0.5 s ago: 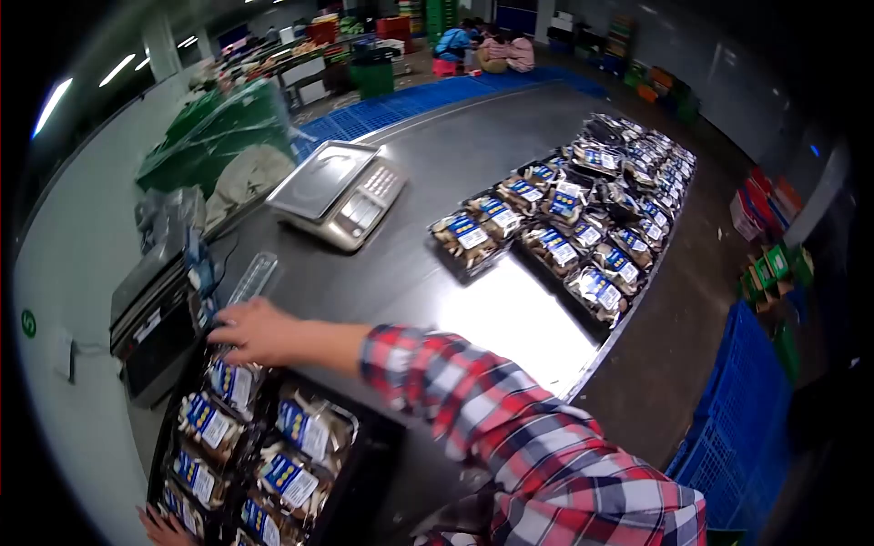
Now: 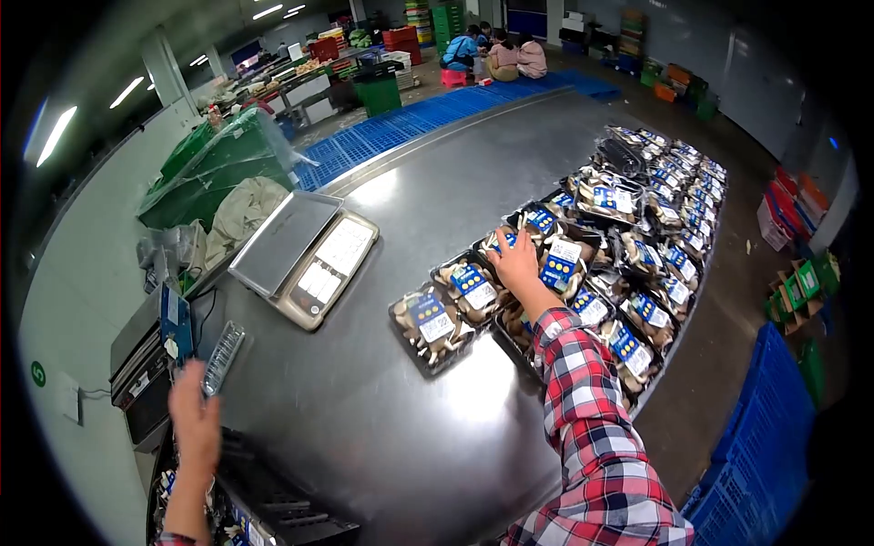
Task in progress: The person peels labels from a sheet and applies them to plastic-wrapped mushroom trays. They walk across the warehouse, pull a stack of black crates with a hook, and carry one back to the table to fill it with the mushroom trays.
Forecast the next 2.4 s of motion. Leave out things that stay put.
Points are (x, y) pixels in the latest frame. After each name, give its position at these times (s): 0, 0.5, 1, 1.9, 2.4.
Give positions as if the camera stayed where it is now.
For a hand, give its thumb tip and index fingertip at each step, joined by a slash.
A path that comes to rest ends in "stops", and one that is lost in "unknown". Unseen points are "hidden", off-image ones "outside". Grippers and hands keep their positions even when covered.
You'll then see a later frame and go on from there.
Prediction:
wrapped mushroom tray with blue label: (430, 325) (430, 325) (429, 325) (458, 281) (448, 297)
wrapped mushroom tray with blue label: (560, 268) (560, 268) (563, 276) (511, 250) (492, 258)
left hand: (212, 403)/(195, 367) (394, 364)/(378, 361) (416, 330)/(413, 351) (449, 282)/(453, 283) (441, 300)/(452, 301)
right hand: (490, 252)/(500, 228) (473, 280)/(481, 261) (564, 247)/(591, 247) (519, 242)/(526, 251) (496, 250)/(498, 254)

